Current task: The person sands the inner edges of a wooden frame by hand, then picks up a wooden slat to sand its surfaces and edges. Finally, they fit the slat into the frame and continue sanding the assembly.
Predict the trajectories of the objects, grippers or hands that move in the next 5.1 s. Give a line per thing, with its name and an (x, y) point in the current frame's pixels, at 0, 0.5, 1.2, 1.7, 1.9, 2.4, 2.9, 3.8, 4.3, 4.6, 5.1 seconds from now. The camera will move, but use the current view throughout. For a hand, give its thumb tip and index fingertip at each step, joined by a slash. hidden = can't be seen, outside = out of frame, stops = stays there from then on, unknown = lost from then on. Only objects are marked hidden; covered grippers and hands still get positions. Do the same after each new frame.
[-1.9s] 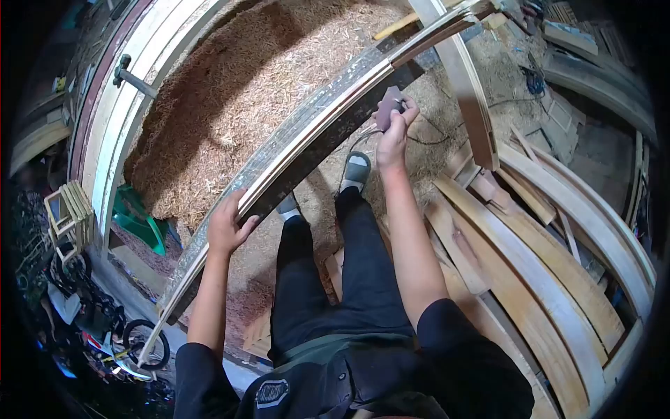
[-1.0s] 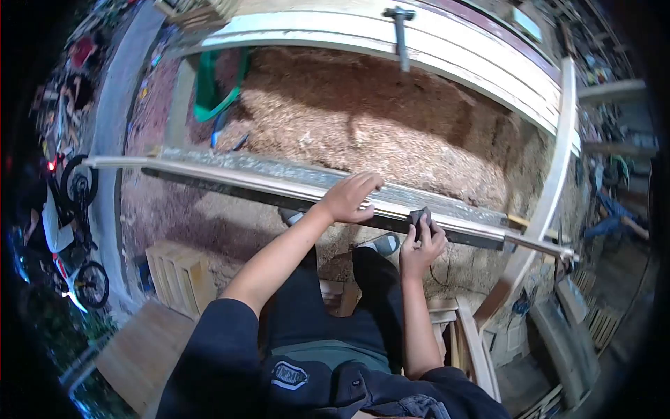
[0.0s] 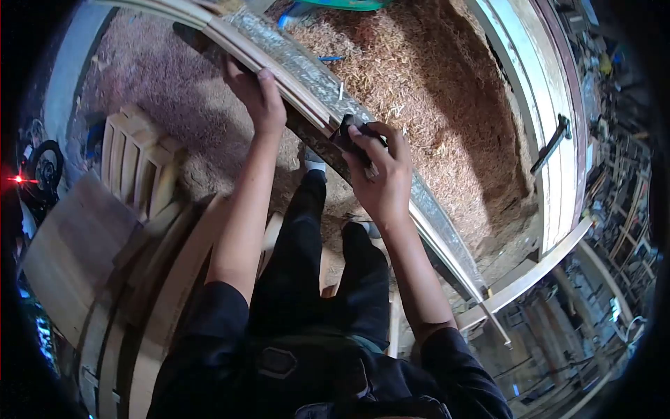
dark sanding block: (356, 138) (371, 163) (385, 188) (379, 156) (348, 118) (307, 84) (241, 45) (299, 80) (280, 62) (294, 74) (243, 26)
left hand: (268, 72)/(230, 50) (282, 79)/(232, 62) (264, 85)/(228, 62) (268, 87)/(230, 58) (261, 87)/(233, 55) (255, 84)/(232, 58) stops
right hand: (352, 157)/(356, 127) (360, 180)/(363, 161) (378, 203)/(378, 190) (376, 169)/(378, 153) (343, 131)/(346, 117) (302, 92)/(307, 75) (244, 59)/(247, 44) (298, 90)/(299, 77) (279, 73)/(281, 59) (292, 85)/(298, 73) (235, 32)/(242, 20)

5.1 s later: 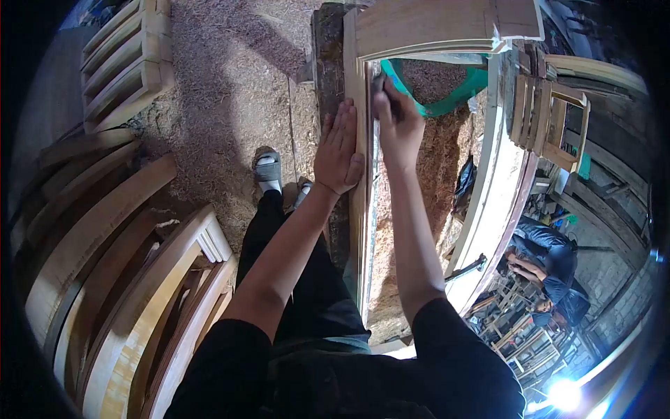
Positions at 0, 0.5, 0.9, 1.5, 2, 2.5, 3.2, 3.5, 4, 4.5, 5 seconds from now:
dark sanding block: (384, 94) (385, 103) (383, 188) (381, 269) (383, 268) (384, 207) (383, 221) (386, 120) (374, 169) (359, 196) (377, 143)
left hand: (361, 150)/(351, 105) (365, 151)/(353, 105) (364, 155)/(353, 109) (366, 208)/(355, 173) (361, 206)/(355, 174) (358, 200)/(354, 169) (346, 185)/(351, 155) (333, 127)/(327, 100) (348, 133)/(348, 101) (335, 133)/(335, 98) (345, 136)/(352, 103)
right hand: (379, 95)/(385, 87) (377, 110)/(385, 98) (374, 193)/(381, 182) (371, 265)/(377, 255) (371, 265)/(377, 254) (375, 207)/(381, 195) (368, 226)/(378, 216) (379, 120)/(389, 108) (369, 182)/(377, 167) (358, 209)/(363, 196) (371, 150)/(383, 134)

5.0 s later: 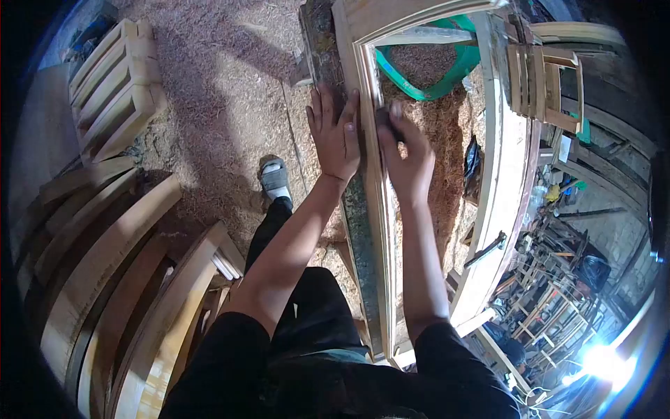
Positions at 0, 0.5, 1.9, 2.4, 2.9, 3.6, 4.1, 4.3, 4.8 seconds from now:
dark sanding block: (389, 122) (409, 286) (336, 393) (378, 397) (394, 377) (389, 371) stops
long pale wooden slat: (459, 331) (459, 331) (459, 331) (459, 331) (459, 331) (420, 370) (417, 387) (421, 393) (413, 396)
left hand: (354, 121)/(355, 89) (349, 230)/(354, 183) (387, 352)/(386, 342) (378, 379)/(376, 374) (377, 381)/(375, 377) (404, 391)/(403, 386) (413, 402)/(411, 397) (398, 417)/(397, 411) (389, 412)/(379, 414)
right hand: (382, 133)/(391, 116) (390, 284)/(401, 274) (336, 392)/(335, 385) (378, 390)/(375, 390) (394, 371)/(392, 371) (400, 371)/(399, 370) (404, 380)/(403, 379) (411, 386)/(408, 385) (417, 391)/(414, 389)

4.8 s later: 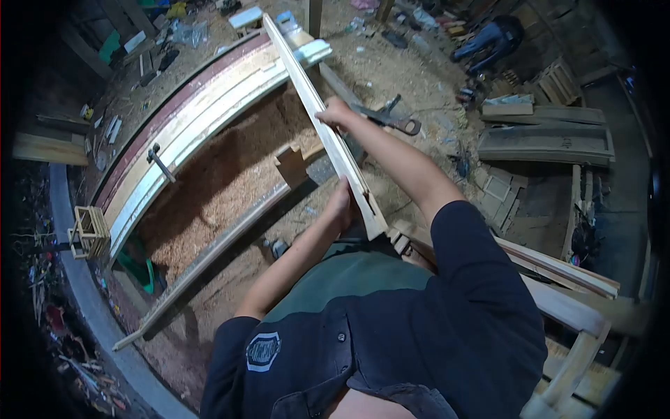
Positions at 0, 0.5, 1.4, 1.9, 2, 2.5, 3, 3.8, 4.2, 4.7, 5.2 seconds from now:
dark sanding block: (316, 169) (316, 169) (344, 140) (355, 131) (359, 120) (370, 107) (371, 115) (381, 116) (367, 117) (345, 79) (354, 106)
long pale wooden slat: (321, 124) (326, 119) (320, 88) (318, 84) (318, 85) (324, 80) (334, 98) (330, 84) (324, 84) (323, 92) (325, 90)
left hand: (344, 174)/(363, 183) (335, 163)/(359, 175) (337, 164)/(370, 157) (334, 160)/(361, 157) (334, 160)/(361, 158) (339, 148)/(370, 140) (353, 152)/(372, 141) (359, 144)/(371, 144) (351, 152)/(365, 154) (351, 154)/(358, 157) (352, 148)/(368, 153)
right hand: (316, 118)/(323, 117) (379, 152)/(377, 155) (345, 159)/(337, 143) (355, 139)/(348, 130) (364, 127)/(353, 117) (383, 112)/(359, 109) (377, 130)/(364, 115) (385, 124)/(378, 121) (374, 126)/(363, 122) (344, 75)/(336, 79) (357, 105)/(346, 101)

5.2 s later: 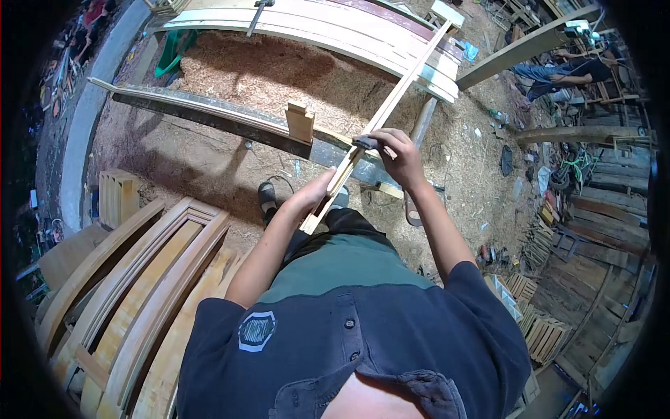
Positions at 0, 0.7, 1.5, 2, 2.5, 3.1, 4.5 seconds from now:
dark sanding block: (365, 142) (387, 157) (386, 162) (366, 184) (366, 181) (383, 157) (385, 140)
long pale wooden slat: (385, 110) (396, 113) (395, 122) (391, 122) (392, 119) (400, 109) (393, 111)
left hand: (335, 167)/(345, 186) (349, 170)/(358, 191) (364, 211)/(357, 201) (350, 218)/(354, 187) (350, 216)/(351, 186) (343, 214)/(343, 174) (341, 208)/(340, 174)
right hand: (377, 147)/(374, 133) (378, 163)/(387, 146) (380, 171)/(383, 158) (361, 201)/(358, 185) (360, 197)/(359, 184) (370, 164)/(372, 153) (380, 154)/(378, 142)

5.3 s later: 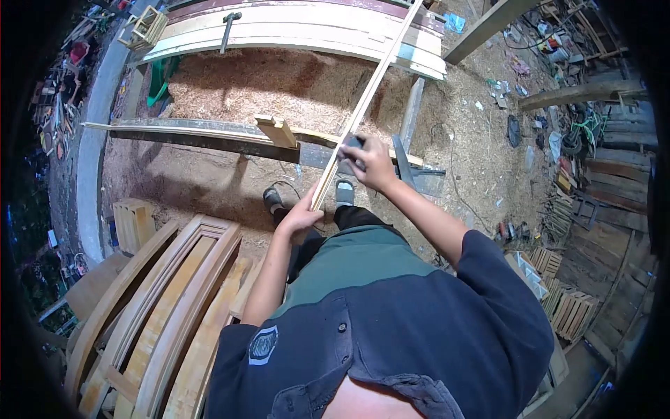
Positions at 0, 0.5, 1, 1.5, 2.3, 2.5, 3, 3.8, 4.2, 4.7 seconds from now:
dark sanding block: (351, 150) (363, 164) (346, 165) (340, 155) (362, 109) (343, 144) (353, 121) (378, 81) (366, 94) (368, 91)
long pale wooden slat: (360, 110) (351, 126) (353, 118) (349, 129) (352, 120) (352, 119) (357, 108) stops
left hand: (320, 214)/(319, 178) (318, 208)/(318, 180) (332, 182)/(319, 155) (333, 177)/(327, 156) (332, 175)/(327, 156) (331, 176)/(326, 157) (333, 176)/(328, 157) (347, 169)/(328, 149) (350, 137)/(343, 119) (351, 138)/(345, 121)
right hand: (348, 163)/(344, 150) (360, 169)/(365, 153) (342, 171)/(347, 159) (337, 167)/(337, 155) (356, 122)/(355, 112) (343, 150)/(339, 140) (348, 131)/(348, 121) (374, 89)/(375, 81) (366, 104)/(362, 95) (368, 99)/(366, 92)

